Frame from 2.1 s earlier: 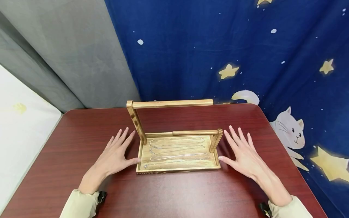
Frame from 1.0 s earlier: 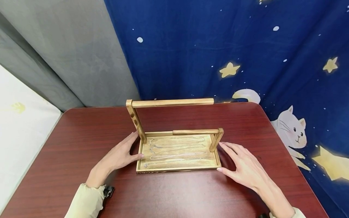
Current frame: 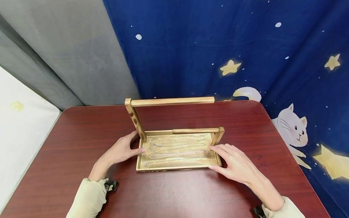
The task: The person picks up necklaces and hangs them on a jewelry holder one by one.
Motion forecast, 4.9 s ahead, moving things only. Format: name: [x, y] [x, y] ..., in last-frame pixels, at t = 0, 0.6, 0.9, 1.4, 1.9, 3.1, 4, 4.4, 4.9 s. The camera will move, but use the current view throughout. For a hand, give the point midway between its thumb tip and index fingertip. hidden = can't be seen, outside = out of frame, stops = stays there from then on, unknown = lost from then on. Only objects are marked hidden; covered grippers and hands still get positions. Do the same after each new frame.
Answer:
right hand: [206, 158] [200, 158] [197, 160] [194, 160] [190, 160] [184, 160] [183, 159] [185, 160] [186, 160]

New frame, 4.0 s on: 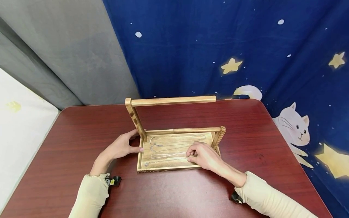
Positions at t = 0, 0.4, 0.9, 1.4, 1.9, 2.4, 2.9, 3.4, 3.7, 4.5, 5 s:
thin necklace with round pendant: [176, 160] [176, 160] [176, 160] [176, 161] [176, 161] [177, 162] [178, 159] [178, 159] [178, 159] [185, 158] [189, 156]
right hand: [184, 159] [186, 160] [187, 160] [185, 160] [185, 158] [183, 159] [183, 156] [183, 155] [183, 155] [186, 153] [189, 153]

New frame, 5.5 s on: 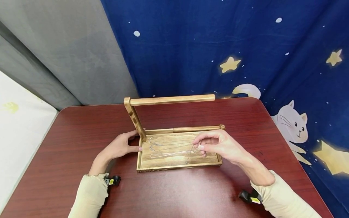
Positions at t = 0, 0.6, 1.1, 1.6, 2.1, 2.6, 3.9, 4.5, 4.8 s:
thin necklace with round pendant: [194, 151] [201, 149] [210, 141] [219, 139] [228, 135] [231, 131] [225, 113] [215, 105] [212, 105]
right hand: [194, 147] [202, 142] [211, 137] [219, 134] [229, 129] [235, 123] [229, 102] [220, 94] [214, 95]

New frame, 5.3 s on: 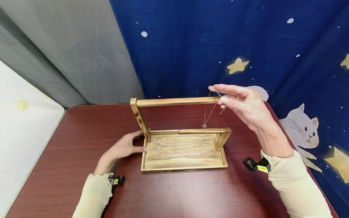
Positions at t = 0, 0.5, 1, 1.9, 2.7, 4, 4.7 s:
thin necklace with round pendant: [210, 108] [207, 108] [195, 108] [180, 108] [166, 109] [148, 117] [150, 120]
right hand: [215, 94] [207, 95] [197, 94] [175, 93] [159, 93] [141, 104] [143, 111]

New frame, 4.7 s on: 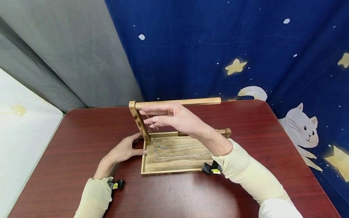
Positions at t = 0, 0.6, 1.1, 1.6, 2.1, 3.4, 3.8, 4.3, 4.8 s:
right hand: [142, 113] [143, 118] [146, 122] [153, 121] [167, 119] [192, 133] [199, 137] [200, 142] [199, 148]

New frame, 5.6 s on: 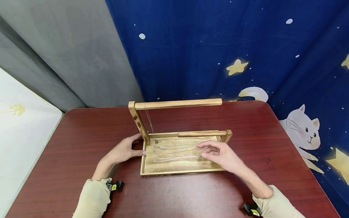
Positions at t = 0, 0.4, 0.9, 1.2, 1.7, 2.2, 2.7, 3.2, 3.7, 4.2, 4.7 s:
right hand: [196, 152] [194, 153] [193, 155] [193, 157] [194, 157] [195, 161] [194, 161] [194, 162] [195, 161] [194, 157] [193, 157]

